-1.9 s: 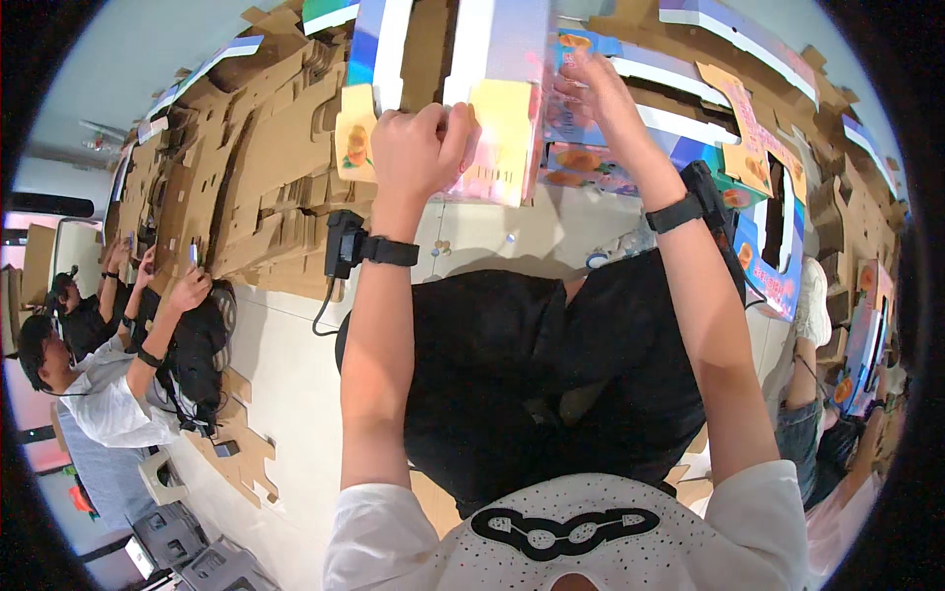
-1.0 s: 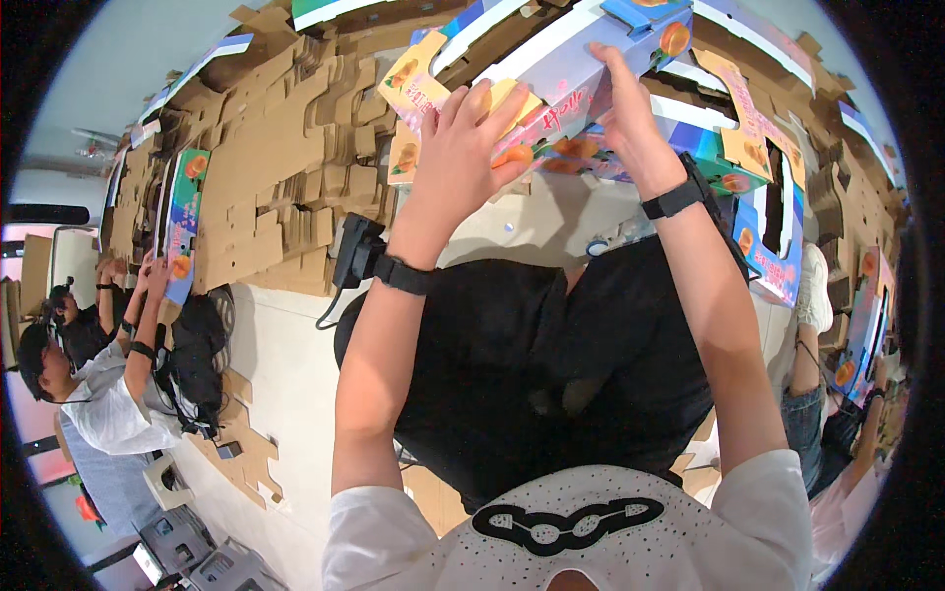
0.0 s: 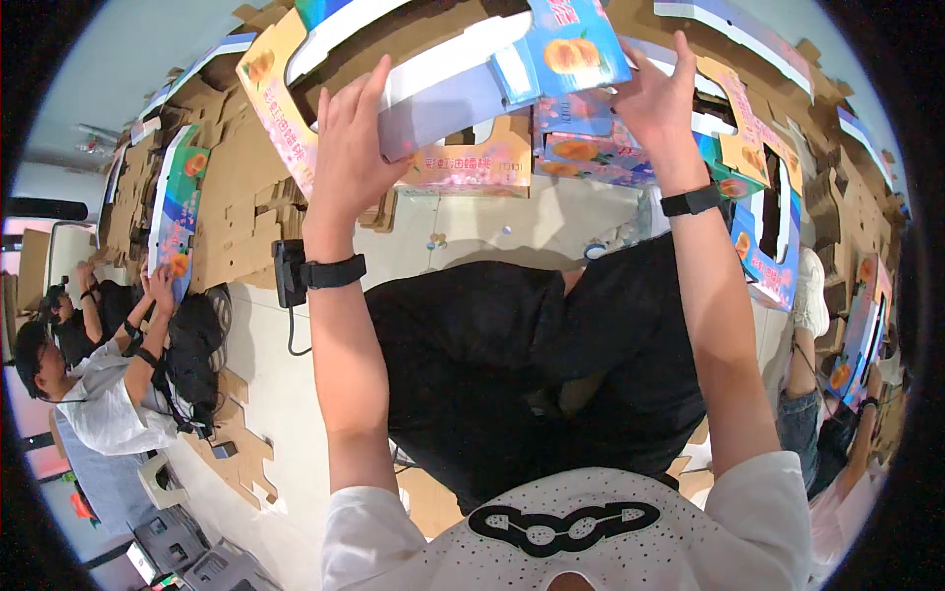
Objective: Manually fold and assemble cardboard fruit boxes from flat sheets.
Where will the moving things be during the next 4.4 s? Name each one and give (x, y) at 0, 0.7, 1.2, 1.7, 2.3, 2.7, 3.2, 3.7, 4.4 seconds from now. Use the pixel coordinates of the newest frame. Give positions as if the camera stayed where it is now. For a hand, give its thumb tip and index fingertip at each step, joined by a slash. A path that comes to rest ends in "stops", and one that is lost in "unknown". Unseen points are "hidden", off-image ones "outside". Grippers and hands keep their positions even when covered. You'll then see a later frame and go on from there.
colorful printed cardboard fruit box: (428, 71) (472, 67) (502, 72) (492, 47) (473, 74) (502, 77) (445, 78) (436, 102) (439, 105)
left hand: (398, 148)/(391, 61) (492, 146)/(485, 59) (473, 124)/(465, 64) (470, 90)/(470, 70) (483, 107)/(471, 128) (483, 91)/(509, 109) (349, 89)/(383, 84) (336, 112)/(357, 112) (485, 124)/(453, 129)
right hand: (673, 38)/(609, 38) (593, 56)/(565, 67) (594, 64)/(572, 73) (613, 55)/(590, 56) (585, 67)/(576, 74) (591, 66)/(569, 69) (635, 46)/(615, 48) (534, 102)/(526, 105) (535, 143)/(521, 127)

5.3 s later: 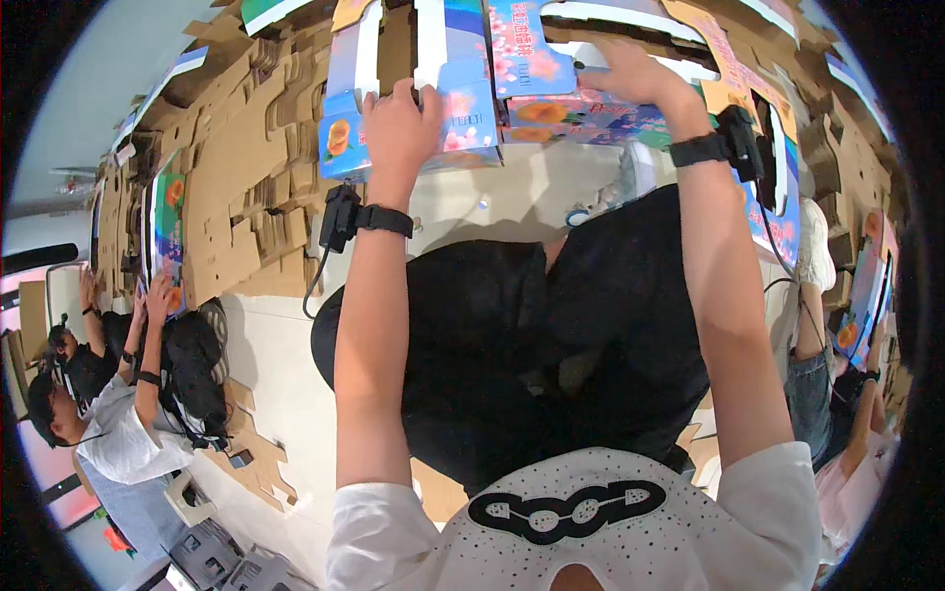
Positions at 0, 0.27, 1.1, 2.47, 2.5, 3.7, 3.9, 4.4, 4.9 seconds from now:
colorful printed cardboard fruit box: (409, 77) (405, 77) (379, 91) (392, 49) (385, 43) (375, 78) (374, 87) (366, 93) (401, 80)
left hand: (431, 91)/(412, 85) (434, 87)/(406, 86) (378, 84)/(363, 112) (386, 40)/(364, 22) (385, 42)/(363, 24) (419, 136)/(387, 93) (412, 152)/(380, 111) (413, 149)/(384, 83) (412, 160)/(415, 99)
right hand: (586, 71)/(594, 37) (581, 77)/(570, 50) (555, 87)/(548, 53) outside/(528, 8) outside/(525, 13) (522, 100)/(537, 39) stops

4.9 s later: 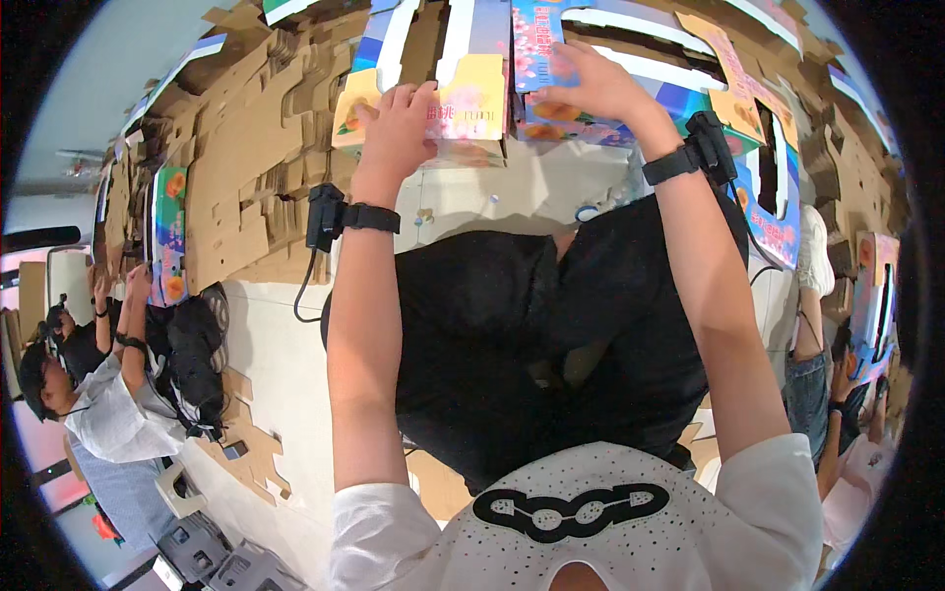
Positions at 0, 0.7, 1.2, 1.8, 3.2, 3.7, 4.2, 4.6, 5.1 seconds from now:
colorful printed cardboard fruit box: (425, 71) (433, 55) (424, 59) (432, 53) stops
left hand: (430, 149)/(436, 91) (446, 116)/(439, 63) (428, 118)/(431, 71) (455, 127)/(447, 68) (459, 129)/(439, 67) (457, 131)/(434, 69) (491, 139)/(497, 70) (511, 141)/(523, 78) (509, 139)/(524, 80)
right hand: (541, 96)/(556, 45) (539, 95)/(555, 46) (537, 92)/(554, 52) (555, 90)/(561, 42) (637, 119)/(615, 53) (640, 129)/(615, 56) (545, 106)/(581, 55) (526, 97)/(583, 54) (536, 105)/(583, 62)

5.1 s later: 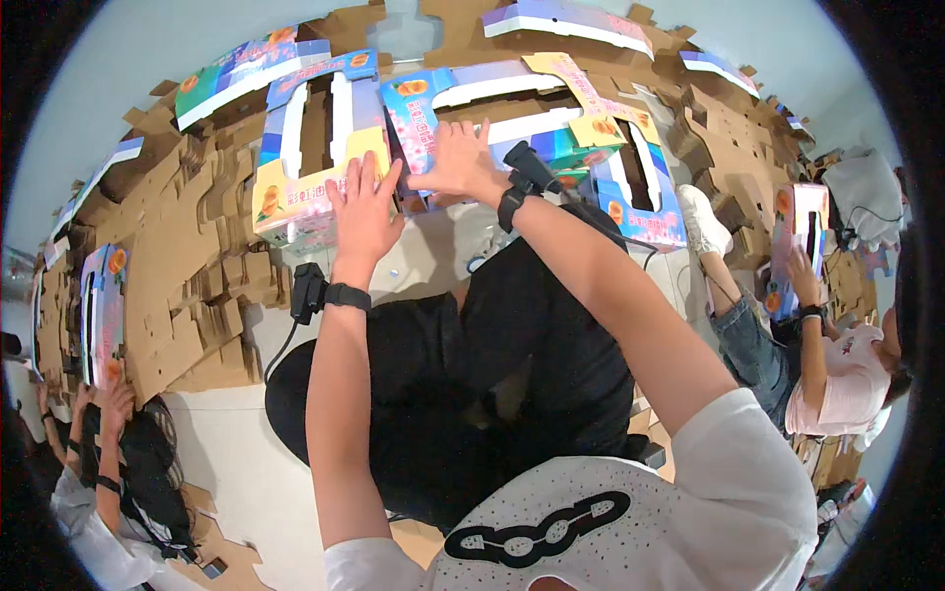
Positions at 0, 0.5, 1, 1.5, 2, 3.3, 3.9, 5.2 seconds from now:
colorful printed cardboard fruit box: (495, 121) (479, 121) (486, 112) (494, 116) (505, 123) (544, 122) (654, 159) (636, 153)
left hand: (395, 217)/(399, 162) (394, 206)/(378, 151) (393, 205)/(379, 150) (392, 204)/(381, 151) (391, 209)/(382, 154) (382, 201)/(376, 154) (381, 199)/(378, 149) (275, 217)/(244, 206)
right hand: (412, 182)/(448, 133) (484, 162)/(487, 123) (517, 173)/(500, 127) (511, 170)/(498, 127) (425, 229)/(414, 179) (562, 161)/(511, 103) (666, 232)/(640, 172) (513, 138)/(491, 95)

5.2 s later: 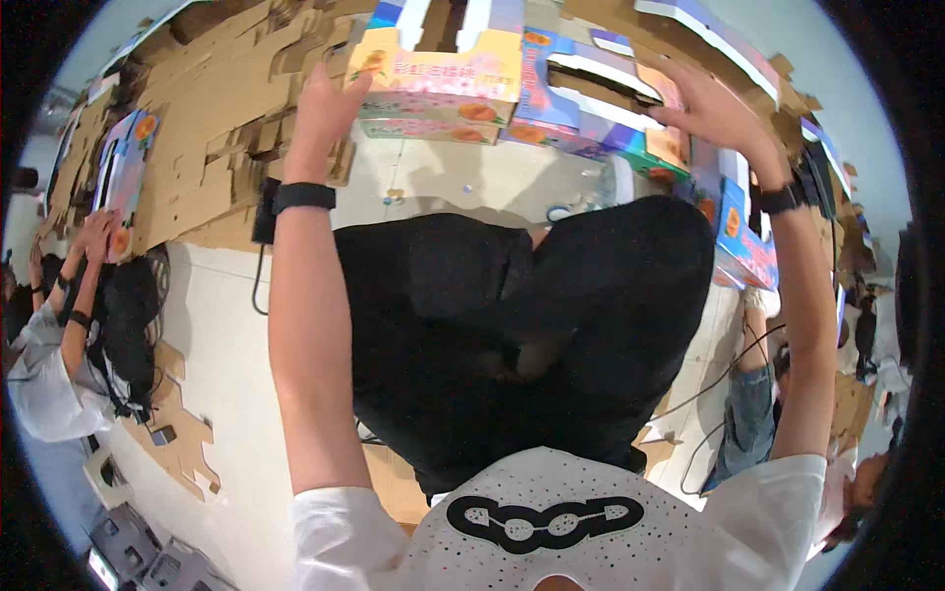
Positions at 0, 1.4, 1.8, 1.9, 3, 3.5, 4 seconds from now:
colorful printed cardboard fruit box: (443, 44) (485, 37) (491, 46) (495, 39) (509, 36) (535, 76) (536, 62)
left hand: (373, 80)/(339, 59) (364, 29)/(355, 46) (456, 70)/(455, 79) (456, 66)/(452, 76) (373, 31)/(415, 48) (440, 54)/(448, 71) (450, 47)/(474, 54)
right hand: (657, 112)/(650, 63) (592, 32)/(558, 39) (482, 124)/(477, 134) (504, 97)/(503, 122) (630, 22)/(610, 33) (635, 36)/(608, 39) (646, 34)/(614, 43)

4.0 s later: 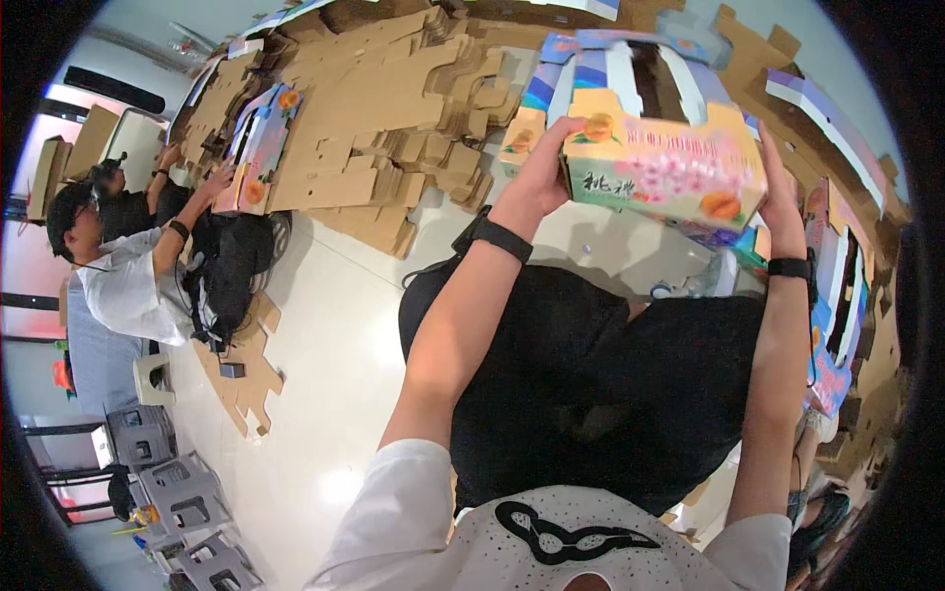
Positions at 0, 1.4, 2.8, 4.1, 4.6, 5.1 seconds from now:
colorful printed cardboard fruit box: (657, 133) (577, 117) (686, 128) (716, 157) (724, 160) (724, 160)
left hand: (577, 116)/(599, 123) (654, 247)/(641, 238) (638, 253)/(624, 230) (634, 257)/(620, 236) stops
right hand: (756, 120)/(729, 126) (613, 175)/(632, 110) (748, 198)/(750, 141) (721, 220)/(717, 147) (709, 209)/(700, 135) (701, 222)/(696, 148)

